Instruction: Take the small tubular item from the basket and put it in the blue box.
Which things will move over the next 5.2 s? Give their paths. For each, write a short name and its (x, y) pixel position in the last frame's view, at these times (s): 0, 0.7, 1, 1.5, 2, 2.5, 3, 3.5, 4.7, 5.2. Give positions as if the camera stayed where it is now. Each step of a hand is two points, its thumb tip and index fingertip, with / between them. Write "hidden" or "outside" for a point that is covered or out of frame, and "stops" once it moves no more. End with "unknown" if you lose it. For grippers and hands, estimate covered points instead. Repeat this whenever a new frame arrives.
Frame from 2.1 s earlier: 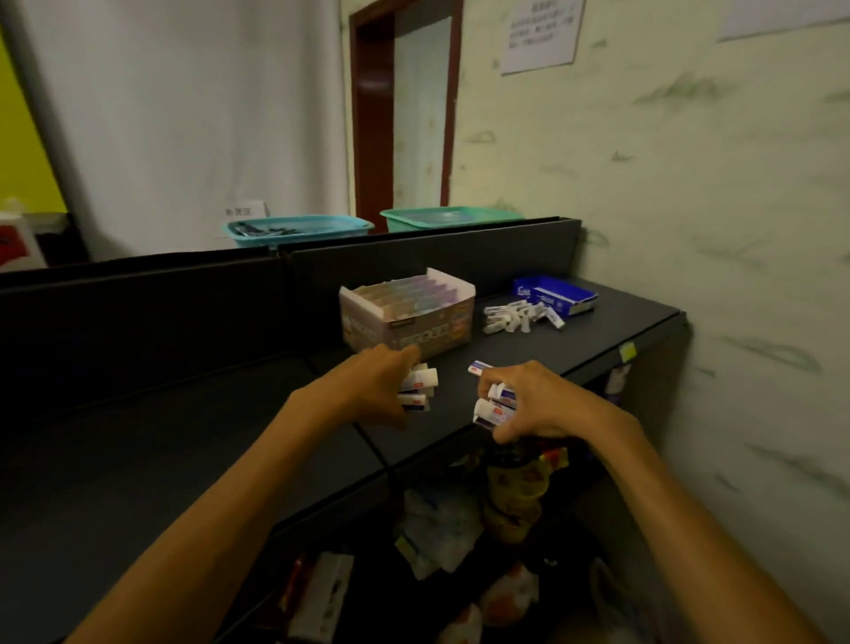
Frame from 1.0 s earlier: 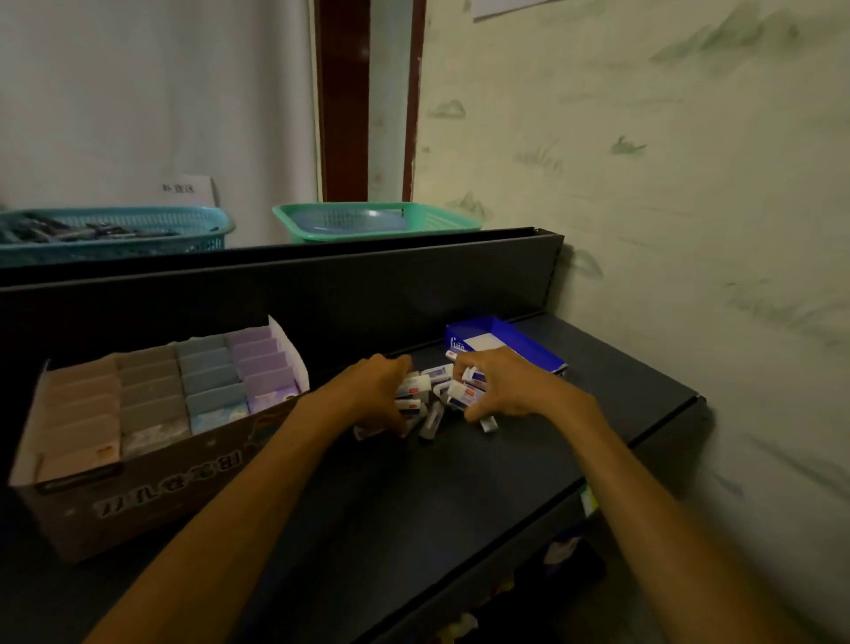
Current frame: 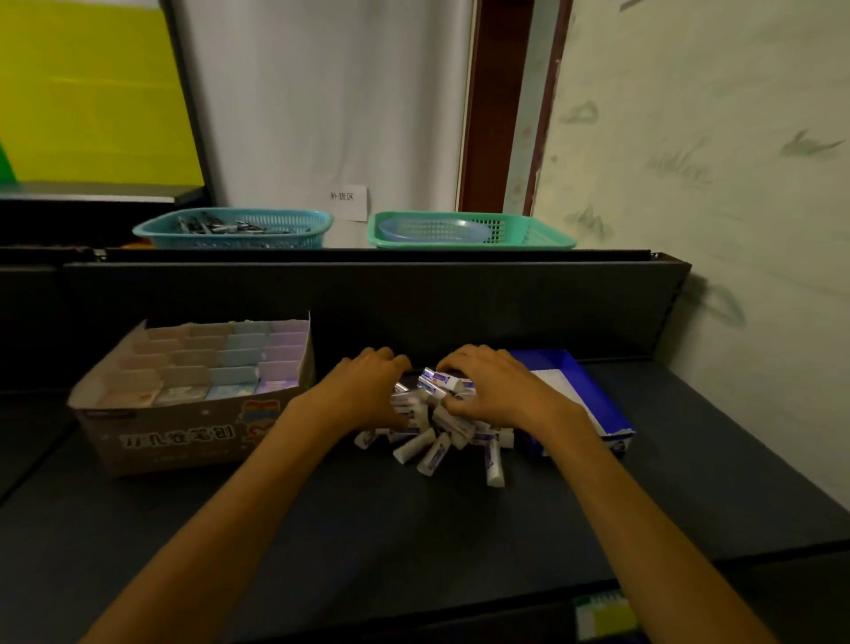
left hand: (411, 415)/(415, 356) (166, 430)/(155, 340) outside outside outside outside outside outside outside outside
right hand: (441, 402)/(434, 361) (238, 408)/(231, 351) outside outside outside outside outside outside outside outside

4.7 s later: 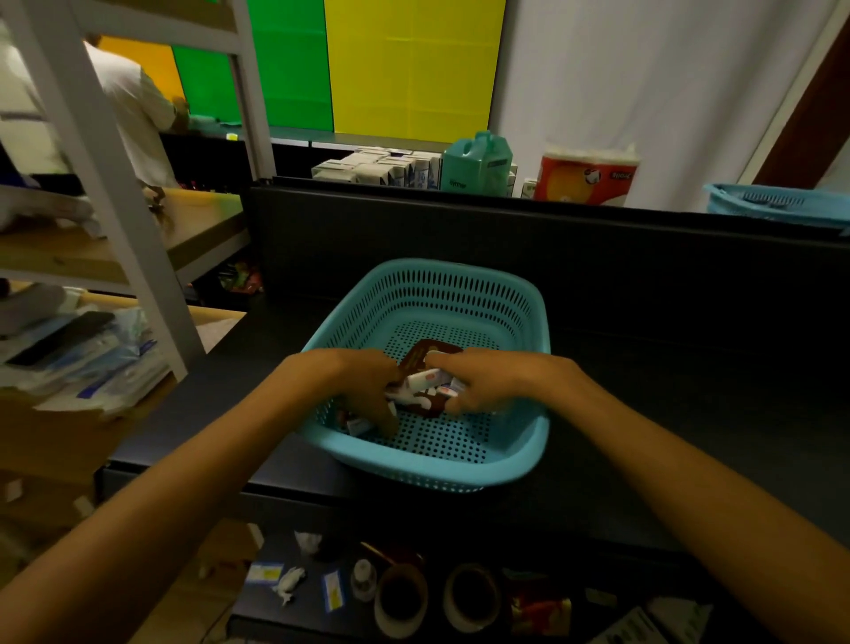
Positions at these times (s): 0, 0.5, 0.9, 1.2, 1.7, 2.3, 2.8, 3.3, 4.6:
third bunch of small white tubes: (400, 397) (402, 298) (542, 305) (744, 365) outside outside outside outside hidden
fourth bunch of small white tubes: (438, 384) (499, 298) (652, 341) outside outside outside outside outside hidden
left hand: (395, 429)/(393, 406) (414, 326)/(412, 312) (551, 338)/(551, 315) (752, 399)/(752, 369) outside outside outside outside outside
right hand: (443, 410)/(427, 382) (488, 327)/(477, 290) (636, 367)/(626, 332) outside/(847, 405) outside outside outside outside outside

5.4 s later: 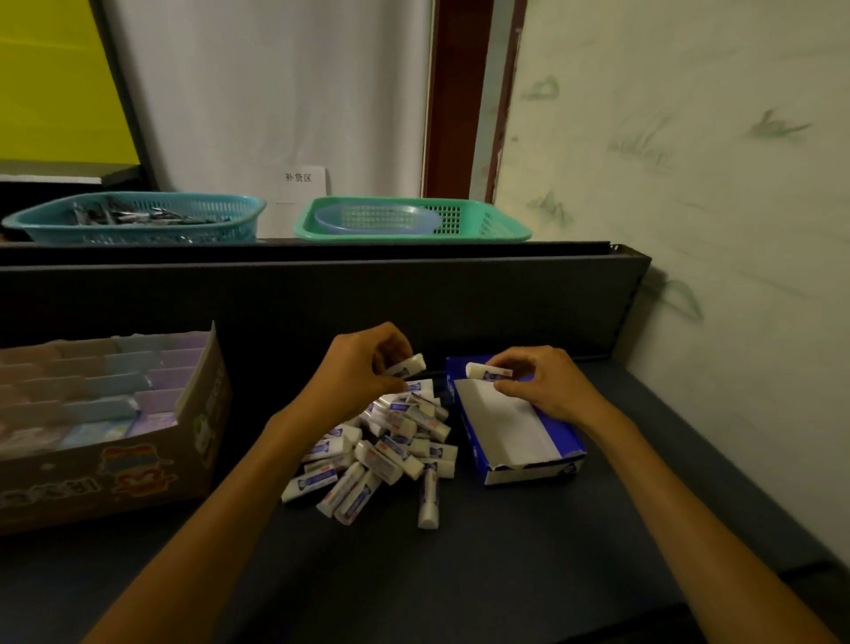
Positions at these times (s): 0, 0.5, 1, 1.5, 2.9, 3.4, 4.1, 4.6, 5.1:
blue cardboard box: (513, 425) (513, 425) (513, 425) (513, 425) (520, 441) stops
small white tube with blue label: (405, 368) (450, 351) (475, 389) (480, 383) (473, 393) stops
small white tube with blue label: (489, 372) (509, 357) (521, 374) (508, 376) (502, 390) stops
small white tube with blue label: hidden hidden hidden hidden hidden hidden hidden (389, 419) (393, 399)
small white tube with blue label: hidden hidden hidden hidden hidden hidden hidden (426, 417) (458, 378)
left hand: (408, 382)/(412, 348) (457, 360)/(462, 341) (484, 393)/(486, 380) (491, 386)/(489, 373) (470, 395)/(476, 369) (471, 397)/(477, 369) (418, 376)/(413, 344) (396, 426)/(409, 401) (405, 402)/(410, 381)
right hand: (496, 385)/(486, 365) (514, 374)/(506, 351) (530, 388)/(520, 367) (519, 387)/(509, 370) (503, 379)/(499, 375) (497, 389)/(490, 376) (462, 376)/(453, 356) (431, 436)/(416, 401) (466, 392)/(451, 371)

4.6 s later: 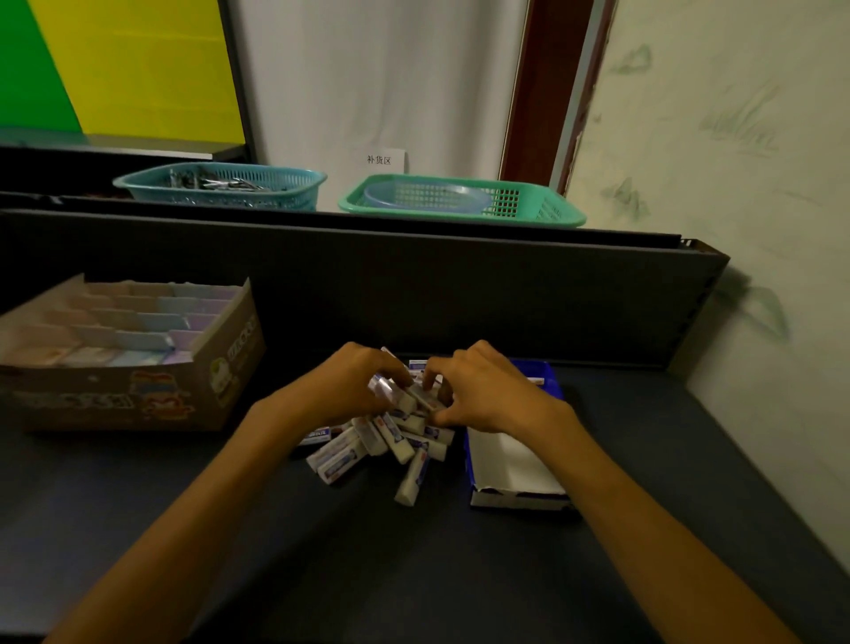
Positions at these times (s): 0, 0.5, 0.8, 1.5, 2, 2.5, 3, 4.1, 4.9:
small white tube with blue label: (389, 392) (394, 372) (433, 366) (488, 339) (487, 352) (493, 358) (490, 359) (494, 388) (494, 391)
small white tube with blue label: (428, 397) (464, 362) (506, 358) (525, 340) (535, 345) (547, 354) (533, 350) (524, 390) (525, 393)
left hand: (394, 400)/(413, 378) (404, 378)/(414, 358) (440, 376)/(446, 350) (500, 358)/(492, 331) (494, 365)/(497, 343) (491, 368)/(497, 345) (494, 365)/(501, 345) (499, 384)/(502, 373) (498, 382)/(501, 369)
right hand: (429, 417)/(421, 380) (469, 377)/(457, 354) (511, 377)/(503, 352) (530, 356)/(524, 334) (536, 357)/(532, 331) (540, 364)/(539, 341) (534, 359)/(532, 341) (521, 390)/(511, 377) (527, 385)/(517, 379)

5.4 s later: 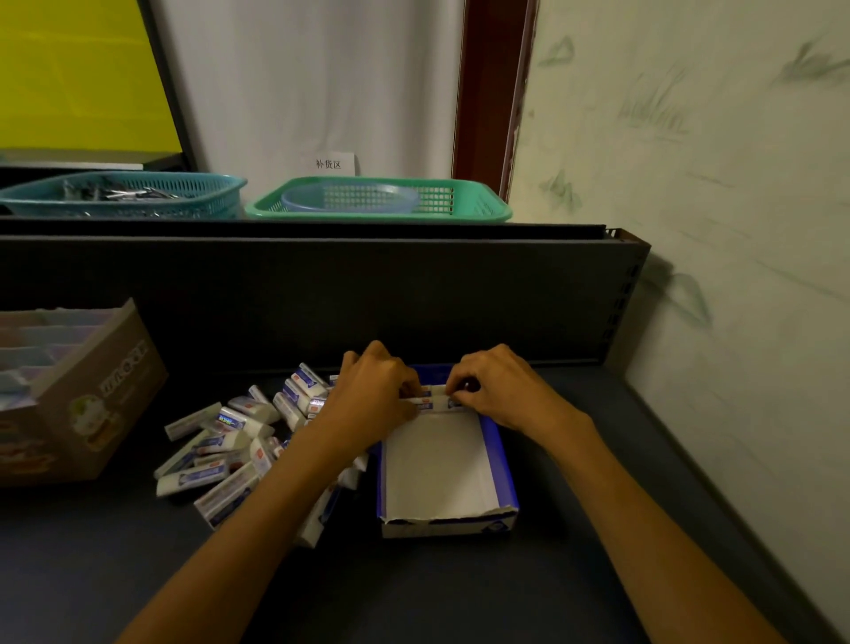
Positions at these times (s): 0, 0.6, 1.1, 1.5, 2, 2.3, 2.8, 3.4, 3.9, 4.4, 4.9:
small white tube with blue label: hidden hidden (304, 402) (306, 404) (304, 405) (310, 389) (357, 351) (406, 380) (415, 393) (414, 401) (419, 406)
small white tube with blue label: hidden hidden (355, 395) (357, 395) (351, 394) (357, 376) (430, 364) (453, 381) (472, 370) (459, 376) (462, 372)
left hand: (424, 395)/(427, 377) (327, 399)/(333, 371) (324, 410)/(336, 383) (325, 412)/(337, 381) (325, 415)/(336, 378) (322, 394)/(334, 372) (369, 372)/(372, 335) (415, 390)/(420, 363) (428, 399)/(432, 376) (425, 409)/(431, 380) (427, 407)/(432, 385)
right hand: (451, 396)/(442, 389) (372, 392)/(361, 370) (356, 417)/(337, 384) (359, 414)/(341, 382) (359, 415)/(339, 380) (361, 392)/(343, 364) (430, 380)/(418, 350) (448, 397)/(441, 367) (455, 390)/(462, 364) (462, 381)/(452, 361) (460, 375)/(459, 365)

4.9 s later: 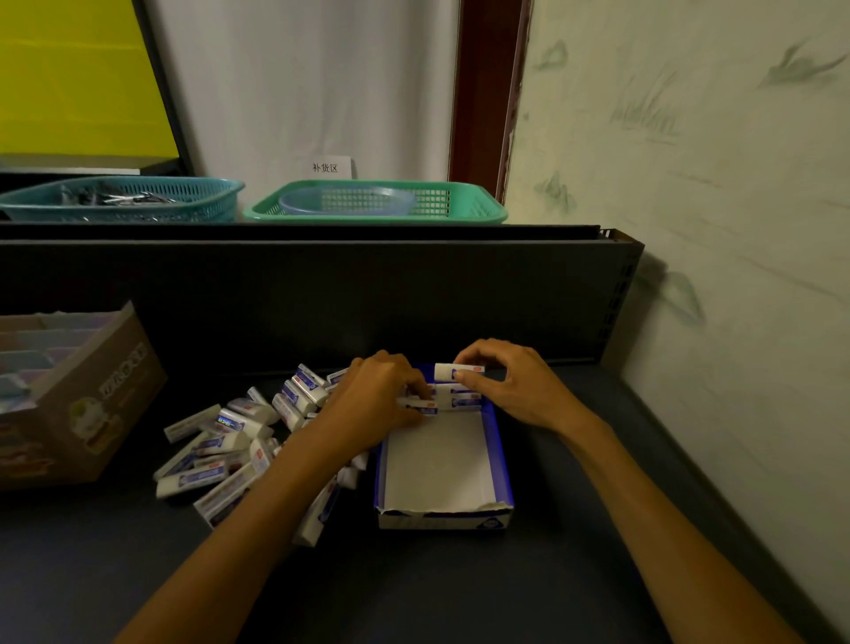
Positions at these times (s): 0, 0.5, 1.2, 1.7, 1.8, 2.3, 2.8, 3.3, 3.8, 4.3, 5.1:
small white tube with blue label: (460, 372) (454, 392) (457, 407) (455, 410) (455, 410) (454, 410) (454, 413) (457, 398) (456, 400) (457, 401) (458, 381)
left hand: (425, 407)/(430, 386) (419, 411)/(425, 397) (413, 416)/(415, 347) (409, 407)/(418, 355) (412, 409)/(423, 350) (416, 399)/(426, 378) (419, 403)/(427, 379) (424, 401)/(428, 380) (416, 387)/(425, 383) (416, 390)/(423, 386) (417, 384)/(425, 371)
right hand: (458, 375)/(456, 365) (456, 392)/(454, 382) (453, 401)/(448, 384) (452, 403)/(447, 388) (451, 402)/(444, 388) (453, 405)/(446, 392) (451, 411)/(444, 395) (456, 393)/(451, 383) (456, 395)/(449, 382) (456, 398)/(449, 387) (458, 380)/(457, 370)

